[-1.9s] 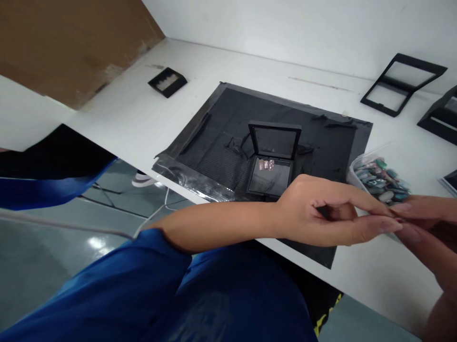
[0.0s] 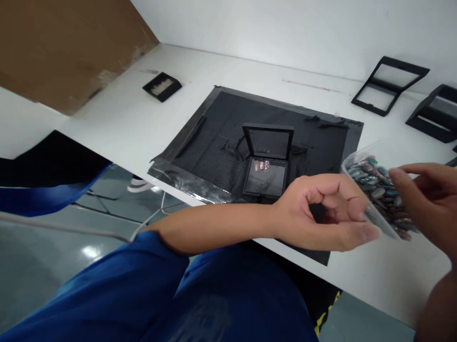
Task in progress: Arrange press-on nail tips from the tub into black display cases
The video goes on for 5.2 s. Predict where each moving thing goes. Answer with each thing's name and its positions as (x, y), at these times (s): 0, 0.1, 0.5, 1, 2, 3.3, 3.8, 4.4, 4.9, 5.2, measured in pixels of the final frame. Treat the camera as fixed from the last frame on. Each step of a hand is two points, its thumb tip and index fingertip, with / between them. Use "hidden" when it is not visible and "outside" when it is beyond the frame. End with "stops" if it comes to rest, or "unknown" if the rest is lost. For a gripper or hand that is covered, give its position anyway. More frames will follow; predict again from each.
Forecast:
purple-pink glitter nail tip: hidden hidden hidden hidden hidden hidden hidden outside (370, 181) (326, 182)
left hand: (394, 270)/(350, 227) (393, 268)/(353, 226) (395, 275)/(353, 230) (377, 270)/(367, 234) (385, 266)/(367, 234) (389, 260)/(366, 230) (387, 251)/(366, 230) (409, 226)/(382, 219) (428, 206)/(394, 182) (244, 130)/(255, 119)

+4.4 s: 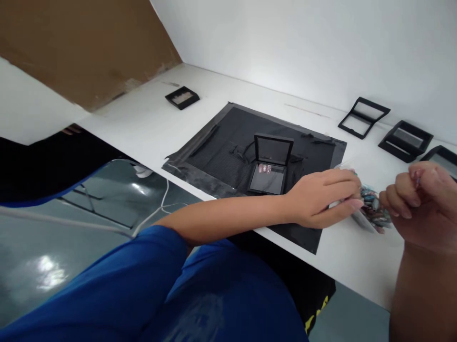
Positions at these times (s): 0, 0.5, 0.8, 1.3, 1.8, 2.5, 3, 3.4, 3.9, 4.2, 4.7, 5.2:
purple-pink glitter nail tip: (416, 178) (346, 180) (315, 181) (276, 182) (279, 176) (276, 175) (273, 172) stops
left hand: (366, 205)/(353, 207) (377, 192)/(362, 182) (257, 138)/(264, 131) (248, 122)/(259, 117) (252, 125)/(264, 123) (255, 136)/(270, 134) (256, 140)/(270, 141) (249, 137)/(265, 125) (252, 167)/(263, 126) (260, 172)/(267, 139) (262, 164)/(268, 142) (264, 171)/(272, 146)

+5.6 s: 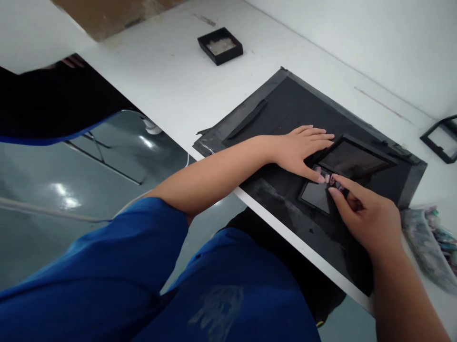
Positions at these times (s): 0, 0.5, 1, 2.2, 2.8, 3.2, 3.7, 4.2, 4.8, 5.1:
left hand: (325, 185)/(335, 146) (323, 186)/(332, 147) (327, 184)/(335, 145) (325, 181)/(337, 145) (324, 179)/(330, 138) (325, 180)/(329, 141) (326, 181)/(329, 143) unknown
right hand: (333, 191)/(334, 176) (338, 186)/(339, 184) (336, 184)/(339, 188) (343, 189)/(344, 185) (329, 190)/(328, 179) (328, 191)/(329, 180) (329, 189)/(329, 179) (326, 187)/(326, 182) (335, 185)/(337, 186) (345, 184)/(346, 186)

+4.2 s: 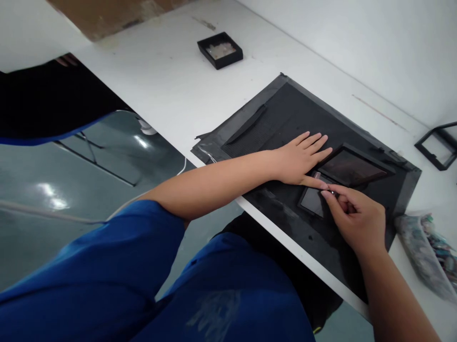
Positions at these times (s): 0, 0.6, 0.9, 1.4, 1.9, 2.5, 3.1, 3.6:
pale pink nail tip: hidden hidden hidden (324, 188) (323, 189) (320, 194) (357, 224) hidden
right hand: (325, 193)/(325, 188) (334, 192)/(335, 192) (343, 191)/(344, 193) (329, 195)/(327, 187) (327, 196)/(328, 178) (321, 199)/(322, 190) (347, 226)/(352, 215) (351, 233)/(353, 221)

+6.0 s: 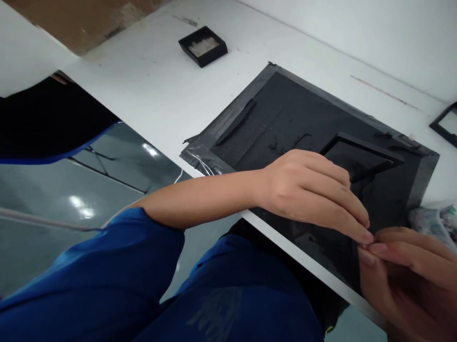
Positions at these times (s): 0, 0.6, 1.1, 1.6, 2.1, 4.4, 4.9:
pale pink nail tip: (370, 245) (368, 247) (369, 246) (366, 244) hidden (362, 251) (360, 239)
left hand: (348, 245)/(357, 243) (342, 245)/(351, 246) (347, 244)/(360, 243) (343, 244)/(358, 245) (350, 252)/(351, 256) unknown

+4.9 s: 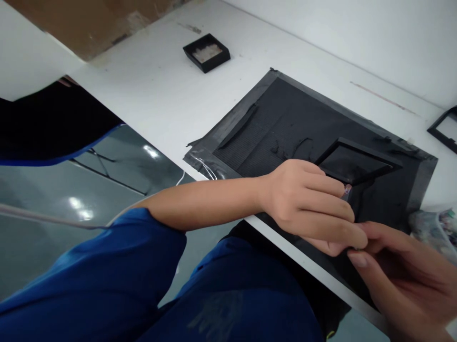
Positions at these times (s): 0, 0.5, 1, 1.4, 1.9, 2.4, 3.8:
purple-pink glitter nail tip: (348, 188) (348, 188) (346, 190) (345, 191) (344, 193) hidden (338, 198)
pale pink nail tip: (361, 241) (359, 230) (345, 198) (333, 193) (319, 188) (320, 187) (322, 186)
left hand: (354, 257)/(339, 247) (337, 239)/(330, 242) (334, 200)/(351, 205) (337, 186)/(351, 184) (343, 179)/(330, 160) (318, 189)/(310, 167) (316, 188)/(317, 183)
right hand: (344, 250)/(352, 230) (349, 243)/(355, 216) (349, 207)/(353, 189) (328, 196)/(339, 205) (347, 196)/(347, 181) (340, 191)/(340, 177) (337, 204)/(334, 191)

